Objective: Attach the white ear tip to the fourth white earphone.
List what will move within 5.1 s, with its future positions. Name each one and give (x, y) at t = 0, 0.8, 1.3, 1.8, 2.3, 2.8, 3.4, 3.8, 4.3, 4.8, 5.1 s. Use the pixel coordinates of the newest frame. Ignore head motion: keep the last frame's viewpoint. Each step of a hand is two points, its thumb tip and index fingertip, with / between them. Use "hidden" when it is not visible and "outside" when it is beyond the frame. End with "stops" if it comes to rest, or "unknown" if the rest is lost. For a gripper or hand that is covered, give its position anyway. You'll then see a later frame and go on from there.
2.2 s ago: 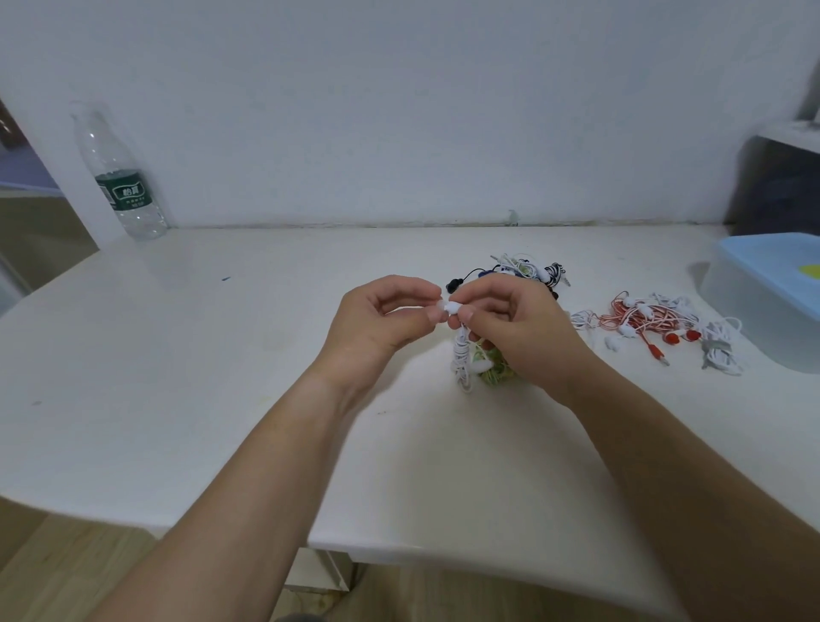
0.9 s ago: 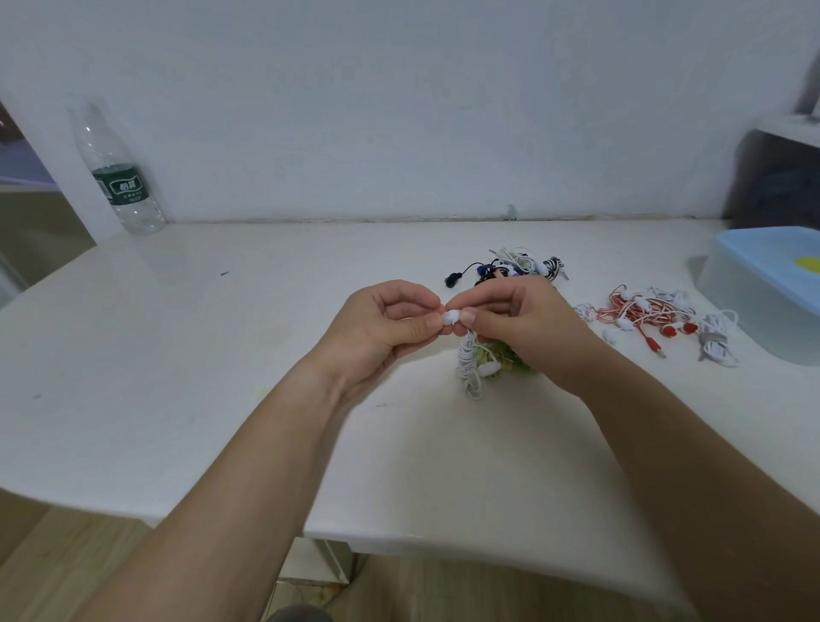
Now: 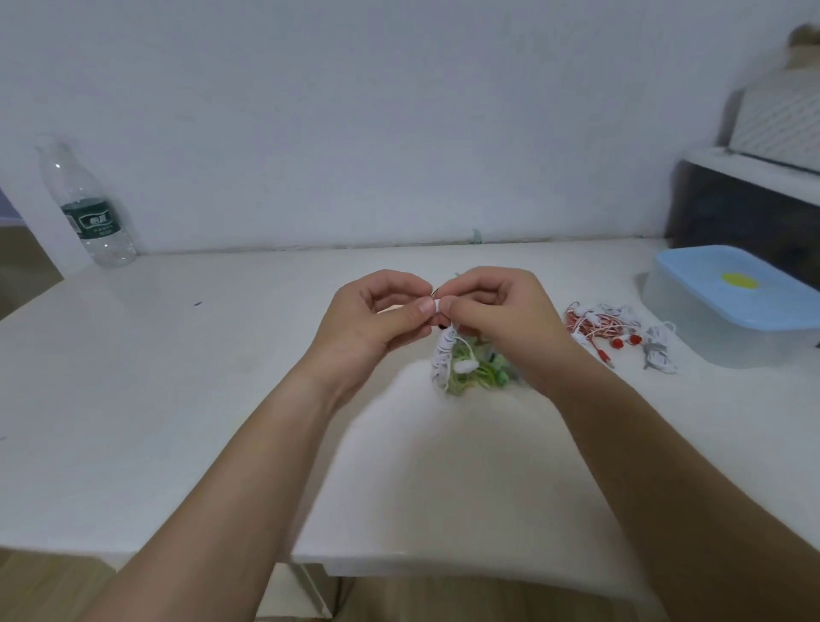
white coiled earphone: (445, 358) (544, 339) stops
white bundled earphone: (615, 318) (606, 311) (601, 307) (609, 257) (591, 244) (493, 266) (390, 321) (396, 380) (431, 373) (407, 357) (405, 357)
white earphone with gray strap: (657, 349) (657, 349) (657, 349) (640, 336) (630, 344) (619, 378) (624, 387) stops
left hand: (432, 306)/(428, 294) (548, 316)/(556, 317) (567, 334)/(556, 323) (596, 322)/(561, 279) (584, 269)/(575, 253) (484, 257)/(493, 265) (384, 314)/(397, 315) (398, 377)/(405, 384) (284, 333)/(294, 340) (335, 372)/(325, 363) (330, 363)/(326, 362)
right hand: (443, 306)/(438, 303) (632, 294)/(609, 284) (605, 290)/(600, 290) (620, 207)/(611, 213) (610, 213)/(602, 218) (603, 257)/(596, 262) (427, 320)/(392, 264) (382, 378)/(386, 368) (396, 346)/(415, 339) (363, 320)/(371, 324) (373, 320)/(371, 322)

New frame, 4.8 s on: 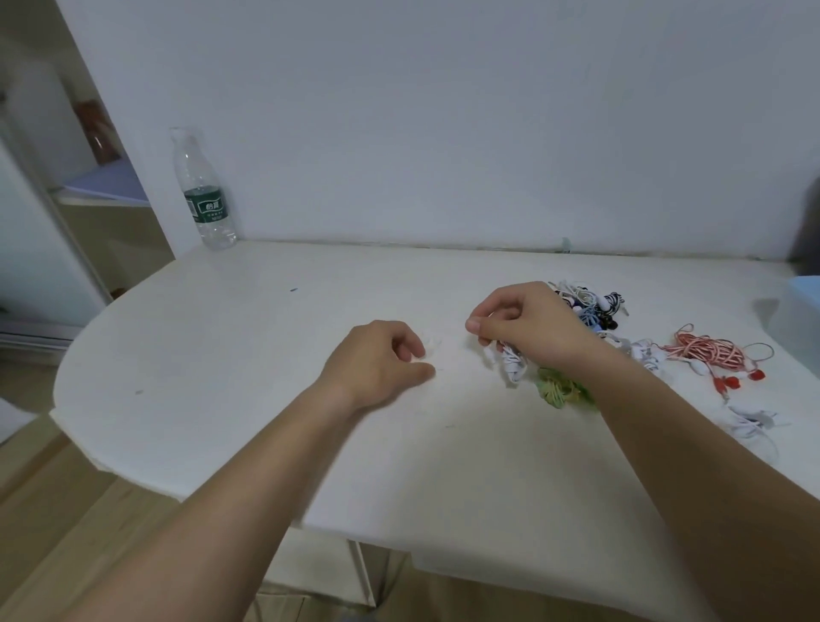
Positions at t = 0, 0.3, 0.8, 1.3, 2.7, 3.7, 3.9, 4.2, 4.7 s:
white bundled earphone: (510, 363) (506, 363) (517, 348) (511, 350) (518, 359) (516, 359) (514, 358) (510, 352) (505, 355)
white ear tip: hidden (428, 355) (475, 303) (482, 312) (487, 328) (487, 327) (486, 324) (496, 305) hidden
left hand: (430, 370)/(420, 359) (425, 359)/(422, 359) (472, 309)/(475, 297) (478, 319)/(479, 305) (483, 334)/(482, 323) (482, 334)/(483, 321) (479, 328)/(482, 318) (477, 321)/(482, 317) (476, 331)/(478, 320)
right hand: (466, 321)/(472, 326) (474, 322)/(471, 324) (509, 305)/(497, 298) (496, 312)/(494, 308) (495, 326)/(491, 322) (495, 323)/(492, 319) (493, 321)/(492, 317) (506, 306)/(500, 306) (494, 315)/(495, 307)

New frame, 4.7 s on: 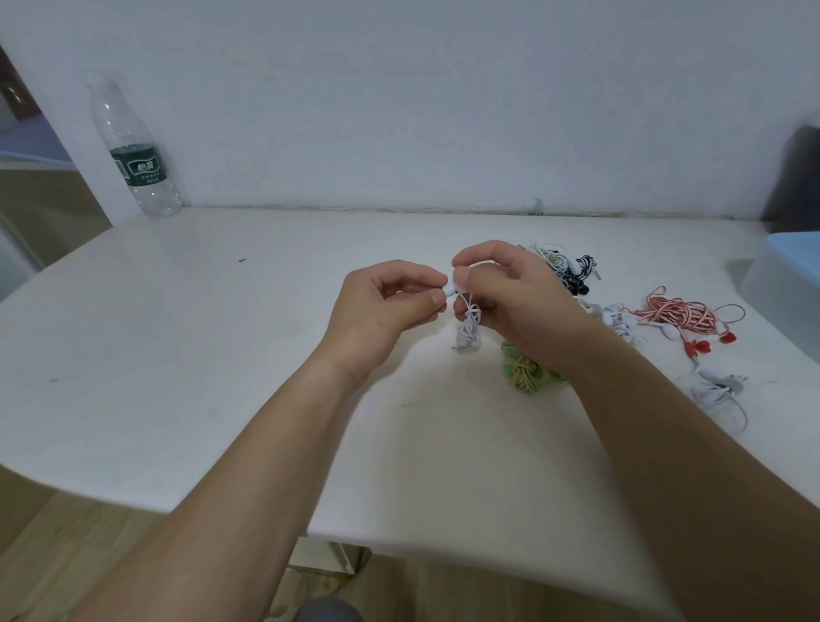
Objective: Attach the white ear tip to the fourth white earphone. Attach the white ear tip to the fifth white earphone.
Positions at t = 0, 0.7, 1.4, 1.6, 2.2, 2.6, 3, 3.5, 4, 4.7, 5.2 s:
white bundled earphone: (468, 326) (465, 331) (462, 328) (464, 330) (462, 330) (461, 340) (461, 341) (462, 342) (447, 333) (654, 315) (646, 338)
white earphone with gray strap: (717, 390) (717, 390) (717, 390) (717, 390) (717, 390) (717, 390) (717, 390) (717, 390) (717, 390) (717, 390) (733, 398)
left hand: (436, 301)/(438, 288) (402, 327)/(398, 322) (433, 304)/(428, 278) (432, 305)/(429, 277) (435, 300)/(428, 272) (438, 304)/(431, 282) (438, 305)/(433, 283) (439, 306)/(432, 285) (443, 288)/(435, 269) (672, 275)/(704, 250) (674, 321)/(683, 310)
right hand: (454, 282)/(456, 273) (459, 297)/(461, 285) (455, 295)/(453, 283) (453, 297)/(453, 284) (455, 296)/(451, 286) (454, 302)/(451, 292) (454, 303)/(452, 293) (452, 302)/(450, 294) (447, 287)/(446, 279) (701, 303)/(708, 292) (763, 400)/(716, 383)

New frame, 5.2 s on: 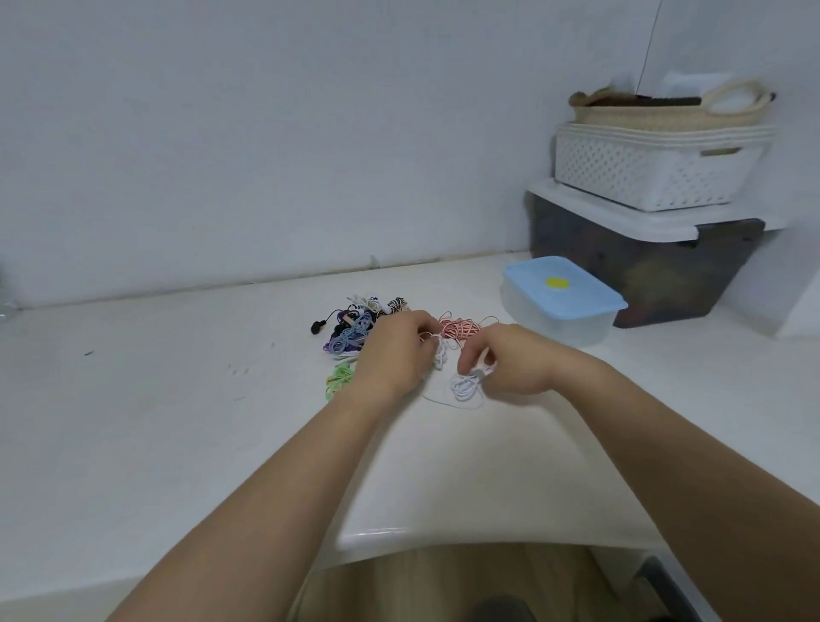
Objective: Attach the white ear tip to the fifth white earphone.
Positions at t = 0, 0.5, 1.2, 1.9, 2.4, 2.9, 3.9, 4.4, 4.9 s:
white earphone with gray strap: (471, 382) (479, 328) (443, 273) (282, 428) (276, 425) (283, 425) (289, 426) (285, 425) (278, 429)
left hand: (432, 338)/(440, 329) (395, 336)/(410, 327) (387, 346)/(395, 344) (216, 380)/(224, 375) (242, 409)/(245, 369) (237, 412)/(215, 400) (208, 364)/(225, 359) (220, 344)/(215, 337) (246, 356)/(242, 345)
right hand: (489, 379)/(463, 374) (482, 333)/(472, 331) (435, 275)/(435, 281) (258, 412)/(280, 370) (211, 390)/(220, 387) (254, 332)/(259, 341) (277, 345)/(270, 346) (263, 346)/(259, 345) (259, 349)/(250, 346)

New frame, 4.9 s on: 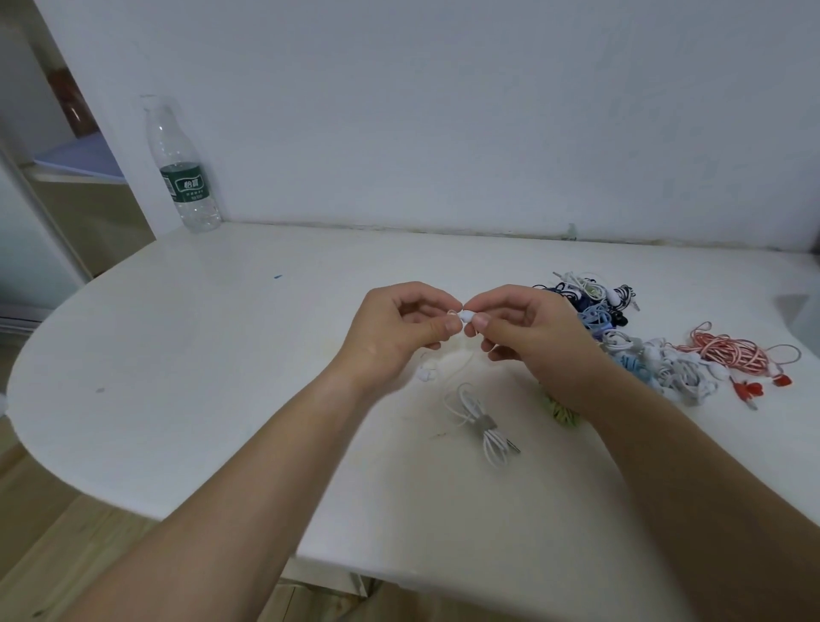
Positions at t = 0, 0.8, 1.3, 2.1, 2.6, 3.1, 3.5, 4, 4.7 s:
left hand: (457, 324)/(456, 311) (447, 319)/(454, 310) (449, 325)/(457, 311) (455, 325)/(461, 316) (453, 328)/(459, 320) (453, 327)/(459, 317) (454, 326)/(460, 317) (452, 320)/(459, 311) (438, 371)/(428, 364)
right hand: (474, 320)/(465, 314) (478, 312)/(472, 309) (474, 317)/(469, 311) (477, 321)/(468, 313) (473, 327)/(467, 321) (475, 326)/(466, 317) (475, 323)/(466, 317) (474, 319)/(466, 310) (503, 354)/(488, 359)

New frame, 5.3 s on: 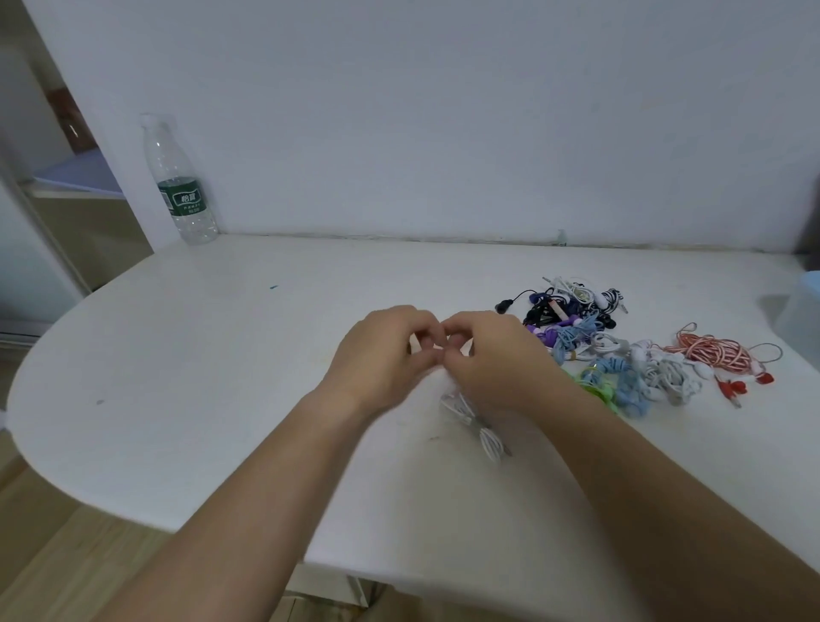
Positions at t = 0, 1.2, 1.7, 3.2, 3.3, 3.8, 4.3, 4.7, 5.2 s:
white ear tip: hidden (439, 315) (442, 317) (447, 320) (447, 320) (450, 330) stops
left hand: (444, 352)/(443, 349) (436, 318)/(436, 313) (443, 325)/(445, 311) (437, 321)/(442, 317) (438, 323)/(443, 318) (448, 336)/(447, 327) (452, 342)/(452, 331) (450, 336)/(452, 326) (450, 335)/(452, 325)
right hand: (445, 343)/(431, 341) (462, 320)/(457, 311) (459, 317)/(457, 311) (461, 322)/(456, 314) (461, 323)/(457, 315) (464, 326)/(452, 317) (463, 334)/(455, 326) stops

